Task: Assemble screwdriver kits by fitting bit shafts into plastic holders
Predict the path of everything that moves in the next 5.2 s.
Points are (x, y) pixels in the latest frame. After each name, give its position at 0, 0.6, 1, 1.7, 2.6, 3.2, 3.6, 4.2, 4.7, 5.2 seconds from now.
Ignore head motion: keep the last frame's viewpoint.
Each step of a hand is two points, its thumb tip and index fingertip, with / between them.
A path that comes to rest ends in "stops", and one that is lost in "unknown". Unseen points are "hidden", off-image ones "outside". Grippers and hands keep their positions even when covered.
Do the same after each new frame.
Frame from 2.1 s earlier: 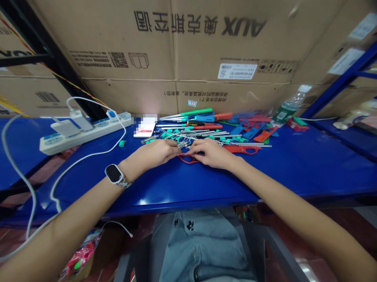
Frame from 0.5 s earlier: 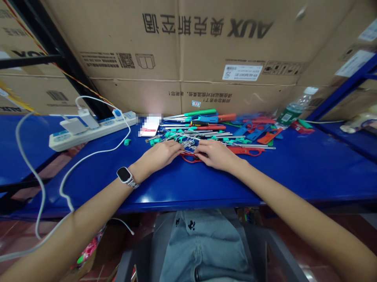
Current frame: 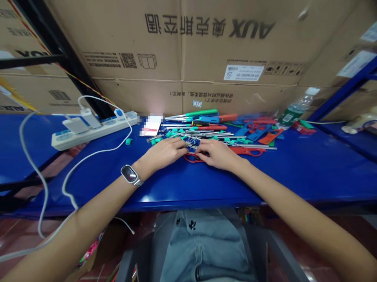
left hand: (185, 152)/(186, 153) (184, 153)/(187, 155) (183, 153)/(184, 156) (184, 155)/(184, 157) (184, 154)/(183, 157) (190, 161)/(184, 158) (191, 160)/(185, 158) (187, 156)/(186, 158) (187, 153)/(184, 156) (183, 151)/(186, 154)

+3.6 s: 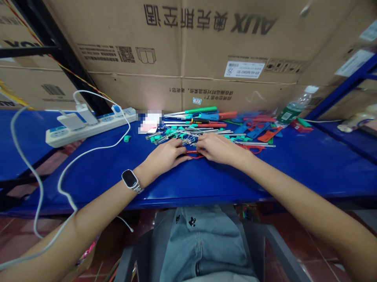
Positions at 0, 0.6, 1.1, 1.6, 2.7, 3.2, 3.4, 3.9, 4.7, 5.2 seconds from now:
left hand: (191, 157)/(185, 155) (187, 153)/(185, 155) (186, 150)/(184, 153) stops
right hand: (201, 149)/(201, 155) (200, 151)/(199, 155) (200, 150)/(199, 154) (202, 149)/(200, 153) (192, 152)/(193, 151) (193, 153)/(192, 154) stops

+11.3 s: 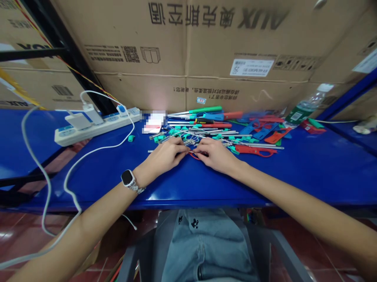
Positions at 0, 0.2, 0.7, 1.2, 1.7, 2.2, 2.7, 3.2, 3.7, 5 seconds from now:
red plastic handle shell: (197, 155) (197, 155) (196, 155) (198, 156) (207, 158) (204, 157) (206, 153) (210, 154) (211, 154) (213, 154)
silver metal shaft: (168, 152) (169, 152) (169, 152) (169, 153) (170, 151) (170, 153) (174, 147) stops
left hand: (187, 152)/(191, 152) (187, 151)/(190, 153) (190, 151)/(189, 154) (190, 152)/(189, 155) (191, 150)/(190, 154) (191, 150)/(190, 154) (193, 150)/(195, 150) (194, 155)/(199, 150) (194, 155)/(199, 150) (176, 123)/(178, 125)
right hand: (196, 152)/(193, 155) (196, 152)/(192, 155) (201, 151)/(201, 157) (201, 152)/(200, 157) (208, 154)/(206, 156) (207, 152)/(206, 158) (210, 148)/(208, 153) (209, 149)/(207, 152) (211, 149)/(208, 151) (199, 131)/(199, 135)

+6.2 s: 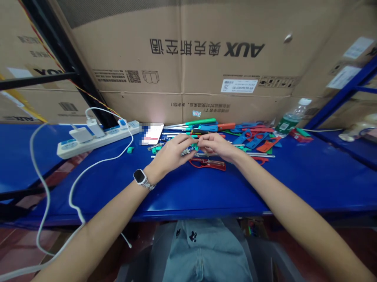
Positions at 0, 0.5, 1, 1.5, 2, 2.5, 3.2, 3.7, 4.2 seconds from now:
small green plastic insert: (195, 147) (195, 151) (197, 154) (196, 157) (197, 161) (197, 162) (200, 163) (203, 163) (204, 162)
left hand: (196, 150)/(200, 144) (196, 147)/(195, 150) (195, 151)/(197, 152) (192, 156)/(195, 157) (193, 158)/(198, 160) (194, 159)/(198, 161) (196, 161)/(198, 162) (196, 164)/(198, 162) (196, 161)/(197, 166)
right hand: (195, 146)/(201, 148) (201, 151)/(200, 149) (200, 155)/(197, 157) (208, 158)/(202, 155) (209, 166)/(205, 163) (209, 167)/(205, 164) (204, 163)/(205, 159) (203, 164)/(204, 164) (203, 163)/(202, 162)

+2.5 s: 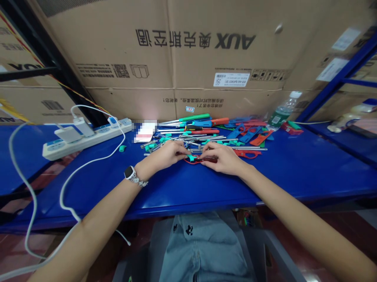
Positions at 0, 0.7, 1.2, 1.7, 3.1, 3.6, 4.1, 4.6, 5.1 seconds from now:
small green plastic insert: (191, 158) (194, 159) (197, 159) (198, 158) (201, 157) (200, 157) (200, 157) (198, 153) (200, 153)

